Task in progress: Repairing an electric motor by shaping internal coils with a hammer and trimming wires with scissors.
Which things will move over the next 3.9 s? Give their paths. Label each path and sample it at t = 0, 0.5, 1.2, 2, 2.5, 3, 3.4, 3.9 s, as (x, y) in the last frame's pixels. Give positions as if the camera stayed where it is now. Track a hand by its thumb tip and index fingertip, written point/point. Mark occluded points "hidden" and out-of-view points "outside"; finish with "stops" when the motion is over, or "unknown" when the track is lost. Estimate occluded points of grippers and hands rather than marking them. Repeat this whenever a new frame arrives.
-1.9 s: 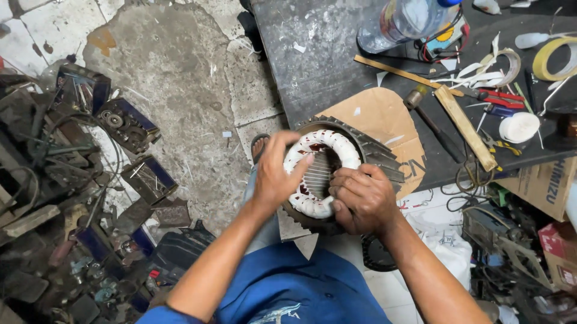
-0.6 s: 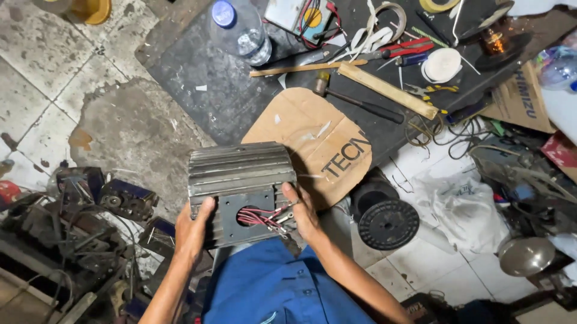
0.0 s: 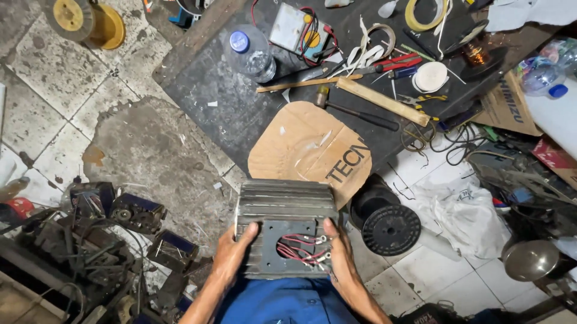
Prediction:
gray finned electric motor housing with coils: (285, 229) (326, 208) (316, 182) (305, 184) stops
left hand: (255, 225)/(255, 223) (316, 188)/(305, 190) (313, 165)/(292, 161) (325, 215)/(321, 217) (315, 238)/(316, 230) (320, 196)/(317, 189) (314, 204)/(311, 194) (306, 183)/(292, 167)
right hand: (328, 221)/(327, 218) (376, 220)/(358, 214) (350, 206)/(347, 212) (320, 200)/(331, 195) (323, 214)/(320, 202) (342, 194)/(337, 175) (305, 211)/(302, 197) (300, 200)/(303, 188)

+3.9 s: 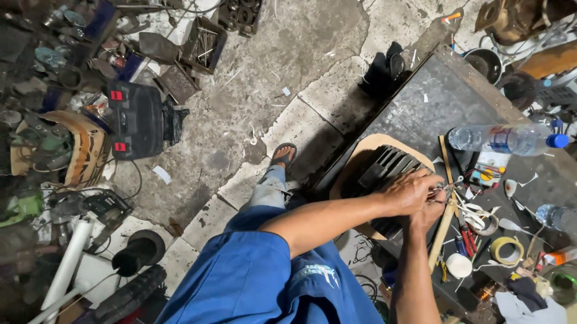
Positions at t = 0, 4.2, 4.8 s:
left hand: (425, 195)/(444, 182) (34, 197)/(38, 223) (194, 288)/(208, 309)
right hand: (406, 192)/(417, 193) outside (176, 304)/outside

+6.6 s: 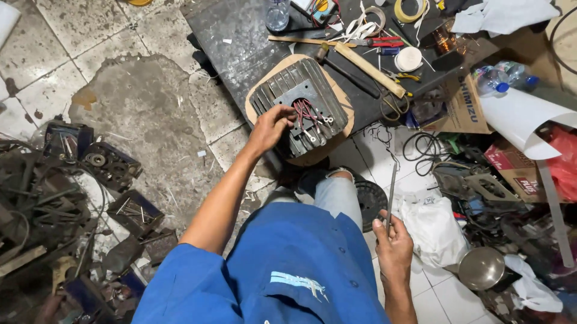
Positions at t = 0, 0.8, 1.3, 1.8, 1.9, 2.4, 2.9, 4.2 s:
long flat metal blade: (391, 198) (397, 148) (425, 117) (386, 179) (371, 176) (367, 186) (414, 255) (441, 254)
large black plastic spool: (370, 203) (370, 203) (370, 203) (370, 203) (370, 203) (363, 209) (382, 255) (410, 219)
left hand: (286, 119)/(294, 111) (294, 86)/(289, 89) (288, 81)/(280, 73) (288, 76)/(284, 76) (287, 77)/(283, 75) (341, 121)/(334, 110) (340, 120)/(332, 110) (340, 116)/(334, 102)
right hand: (377, 221)/(381, 211) (395, 168)/(395, 158) (425, 139)/(428, 137) (389, 190)/(387, 183) (377, 187)/(375, 176) (369, 193)/(368, 196) (405, 262)/(406, 262) (433, 246)/(428, 248)

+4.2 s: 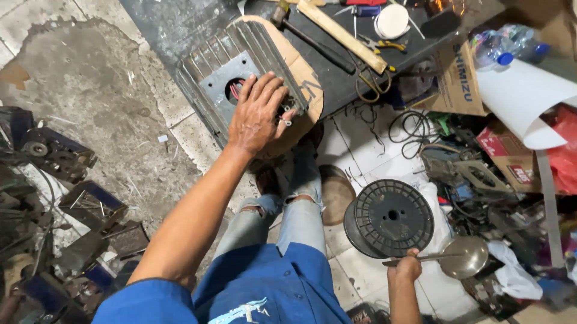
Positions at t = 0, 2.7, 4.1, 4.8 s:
gray finned electric motor housing with coils: (239, 83) (264, 126) stops
long flat metal blade: (422, 258) hidden (391, 120) (379, 135)
left hand: (293, 108)/(286, 87) (261, 149)/(260, 148) (334, 136)/(327, 129) (314, 136)/(300, 127)
right hand: (414, 249)/(408, 250) (400, 115)/(395, 100) (373, 129)/(370, 112) (362, 140)/(361, 127)

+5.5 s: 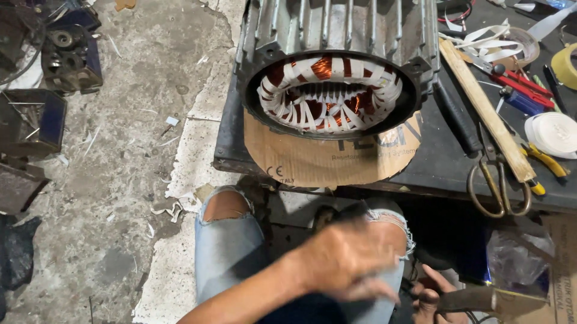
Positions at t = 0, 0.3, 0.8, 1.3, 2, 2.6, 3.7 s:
gray finned electric motor housing with coils: (335, 52) (335, 52) (335, 52) (335, 52) (335, 52) (335, 52) (330, 33)
long flat metal blade: (465, 301) (497, 312) (481, 305) (474, 293) (475, 292) (476, 277) (428, 143)
left hand: (389, 276)/(362, 236) (381, 202)/(362, 173) (386, 186)/(356, 155) (387, 195)/(359, 153) (397, 209)/(395, 202) (330, 131)/(336, 114) (287, 95)/(219, 70)
right hand: (431, 291)/(429, 266) (447, 275)/(434, 295) (435, 293)/(435, 266) (443, 285)/(435, 262) (438, 289)/(434, 261) (442, 275)/(440, 254) (424, 170)/(443, 141)

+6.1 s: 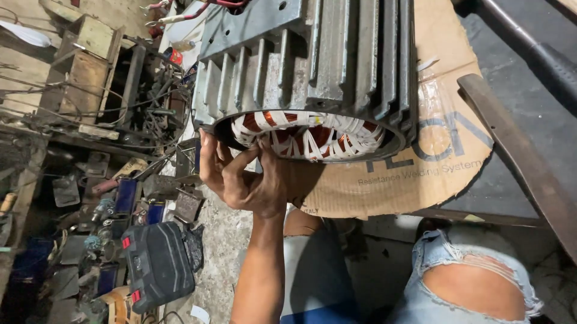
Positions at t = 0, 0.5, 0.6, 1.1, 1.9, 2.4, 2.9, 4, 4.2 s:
large brass-handled scissors: hidden hidden hidden (466, 275) (342, 269) (244, 256) (181, 243) (134, 251) (183, 227)
left hand: (263, 140)/(256, 150) (264, 138)/(263, 142) (265, 138)/(265, 142) (251, 144)/(243, 151) (205, 152)/(159, 112) (180, 149)/(196, 108) (178, 153)/(193, 109) (173, 153)/(196, 108) (172, 151)/(200, 107)

